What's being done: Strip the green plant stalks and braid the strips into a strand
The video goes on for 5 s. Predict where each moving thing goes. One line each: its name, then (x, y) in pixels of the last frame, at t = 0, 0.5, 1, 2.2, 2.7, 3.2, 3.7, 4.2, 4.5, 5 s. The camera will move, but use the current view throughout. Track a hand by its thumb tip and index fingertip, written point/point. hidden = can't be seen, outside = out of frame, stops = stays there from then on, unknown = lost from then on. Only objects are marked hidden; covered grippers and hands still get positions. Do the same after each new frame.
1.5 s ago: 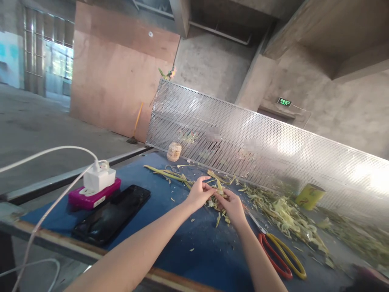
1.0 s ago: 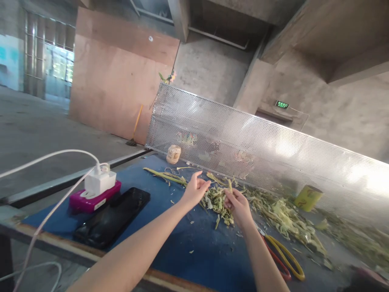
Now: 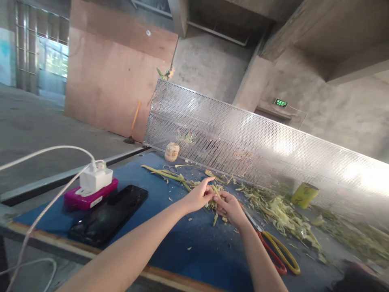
green plant strip: (216, 192) (215, 193) (218, 191) (223, 188) (212, 194) (214, 189) (214, 188) (215, 190) (215, 187) (217, 187)
left hand: (215, 193)/(217, 177) (216, 194)/(216, 175) (219, 194)/(214, 171) (218, 191)/(206, 168) (214, 184)/(209, 169) (217, 195)/(205, 170) (217, 194)/(205, 166) (216, 197)/(212, 169) (219, 194)/(212, 169) (216, 189)/(206, 168)
right hand: (214, 197)/(214, 199) (216, 195)/(216, 201) (219, 191)/(217, 196) (222, 188)/(221, 194) (211, 195)/(213, 204) (217, 189)/(214, 197) (217, 189)/(216, 198) (215, 193)/(220, 207) (220, 191)/(223, 205) (225, 188)/(225, 202)

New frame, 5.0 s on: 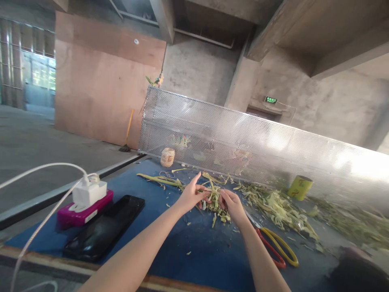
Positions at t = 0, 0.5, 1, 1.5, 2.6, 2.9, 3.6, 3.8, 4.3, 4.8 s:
green plant strip: (212, 189) (212, 190) (213, 193) (212, 192) (216, 190) (216, 189) (208, 198) (206, 195) (205, 189) (213, 198)
left hand: (212, 191)/(201, 172) (209, 188)/(201, 170) (211, 191)/(205, 171) (210, 191)/(209, 176) (215, 199)/(205, 177) (215, 199)/(206, 174) (210, 187)/(201, 175) (209, 188)/(202, 174) (203, 181)/(193, 168) (212, 199)/(209, 177)
right hand: (220, 189)/(221, 203) (215, 193)/(214, 191) (208, 199)/(203, 191) (207, 198)/(208, 203) (212, 195)/(213, 199) (216, 189)/(215, 195) (207, 201)/(205, 207) (206, 197)/(206, 207) (206, 195)/(204, 206) (215, 190)/(211, 201)

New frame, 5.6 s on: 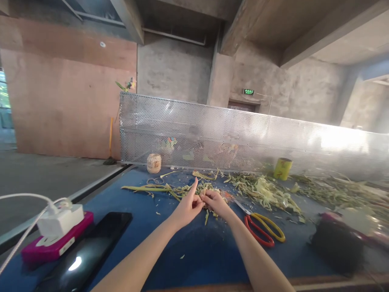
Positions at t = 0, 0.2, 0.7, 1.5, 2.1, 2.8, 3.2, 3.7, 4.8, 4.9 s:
green plant strip: (202, 197) (200, 194) (199, 194) (200, 195) (199, 193) (193, 190) (196, 185) (196, 187) (197, 190) (196, 192)
left hand: (204, 203)/(196, 178) (200, 199)/(190, 177) (194, 197)/(185, 171) (201, 196)/(184, 173) (202, 193)/(182, 174) (194, 184)/(178, 175) (182, 176)/(186, 176) (198, 189)/(188, 176) stops
right hand: (200, 195)/(205, 201) (202, 193)/(200, 195) (203, 192)/(201, 191) (203, 196)/(201, 186) (201, 197)/(198, 189) (194, 200)/(196, 203) (203, 189)/(204, 196) (201, 192)/(202, 199) (207, 191)/(201, 181) (207, 191)/(200, 182)

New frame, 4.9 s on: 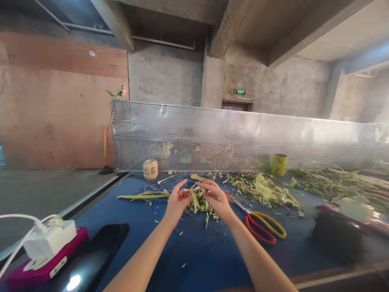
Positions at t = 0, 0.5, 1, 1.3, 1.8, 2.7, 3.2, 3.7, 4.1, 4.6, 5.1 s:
green plant strip: (194, 195) (191, 193) (191, 192) (190, 189) (186, 187) (186, 192) (187, 193) (191, 197) (192, 194) (189, 188) (195, 192)
red and yellow scissors: (257, 221) (257, 221) (257, 221) (257, 221) (257, 221) hidden hidden hidden (230, 205) (209, 203) (213, 206)
left hand: (195, 194)/(187, 180) (194, 192)/(187, 181) (195, 192)/(188, 181) (192, 190)/(182, 181) (187, 187)/(178, 180) (192, 194)/(182, 182) (190, 193)/(182, 182) (194, 202)/(188, 181) (194, 197)/(185, 179) (190, 193)/(177, 177) (196, 199)/(185, 179)
right hand: (204, 194)/(197, 186) (205, 194)/(199, 180) (204, 196)/(197, 183) (205, 194)/(200, 181) (230, 203)/(226, 201) unknown

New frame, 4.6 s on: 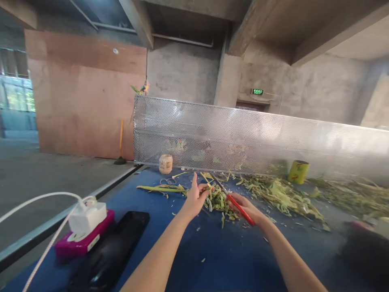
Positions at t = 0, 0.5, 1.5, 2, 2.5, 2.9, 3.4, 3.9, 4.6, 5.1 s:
green plant strip: (207, 185) (213, 190) (213, 189) (214, 191) (213, 192) (211, 191) (213, 193) (213, 193) (208, 188) (208, 188)
red and yellow scissors: (233, 202) (238, 205) (244, 210) (244, 211) (244, 211) (242, 209) (243, 210) (247, 205) stops
left hand: (208, 190)/(195, 173) (216, 196)/(203, 176) (216, 196)/(204, 176) (216, 196)/(206, 178) (218, 200)/(211, 179) (218, 199)/(212, 181) (220, 202)/(214, 184) (213, 195)/(212, 181) (203, 189)/(209, 177) (204, 188)/(211, 177)
right hand: (226, 202)/(226, 205) (236, 204)/(227, 213) (243, 206)/(236, 220) (238, 204)/(233, 222) (236, 205)/(232, 223) (234, 204)/(233, 222) (236, 205)/(233, 221) (239, 201)/(235, 214) (242, 206)/(236, 219) (241, 206)/(236, 218)

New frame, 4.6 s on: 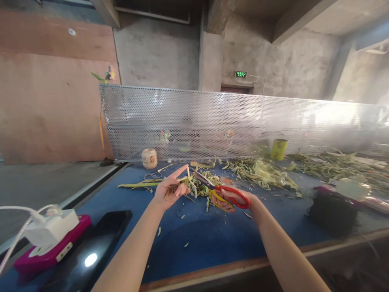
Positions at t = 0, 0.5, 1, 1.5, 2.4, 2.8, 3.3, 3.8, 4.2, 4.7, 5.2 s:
green plant strip: (187, 178) (187, 178) (188, 179) (188, 179) (191, 177) (191, 173) (189, 173) (186, 171) (180, 168) (184, 169) (186, 171)
red and yellow scissors: (219, 191) (219, 191) (218, 191) (219, 191) (221, 182) (227, 176) (228, 175) (217, 185) (221, 184) (216, 192) (218, 190)
left hand: (181, 180)/(189, 166) (182, 178)/(190, 166) (183, 180)/(191, 167) (182, 180)/(190, 167) (193, 180)/(191, 170) (191, 177)/(189, 169) (191, 177)/(186, 164) (189, 175)/(178, 164) (184, 172)/(173, 162) (187, 173)/(177, 163) (191, 175)/(183, 165)
right hand: (220, 190)/(216, 202) (219, 190)/(216, 202) (219, 189)/(216, 201) (219, 190)/(217, 201) (215, 183)/(219, 188) (221, 173)/(227, 180) (226, 176)/(231, 182) (217, 188)/(219, 187) (214, 186)/(218, 189) (214, 190)/(217, 201) (214, 188)/(217, 199)

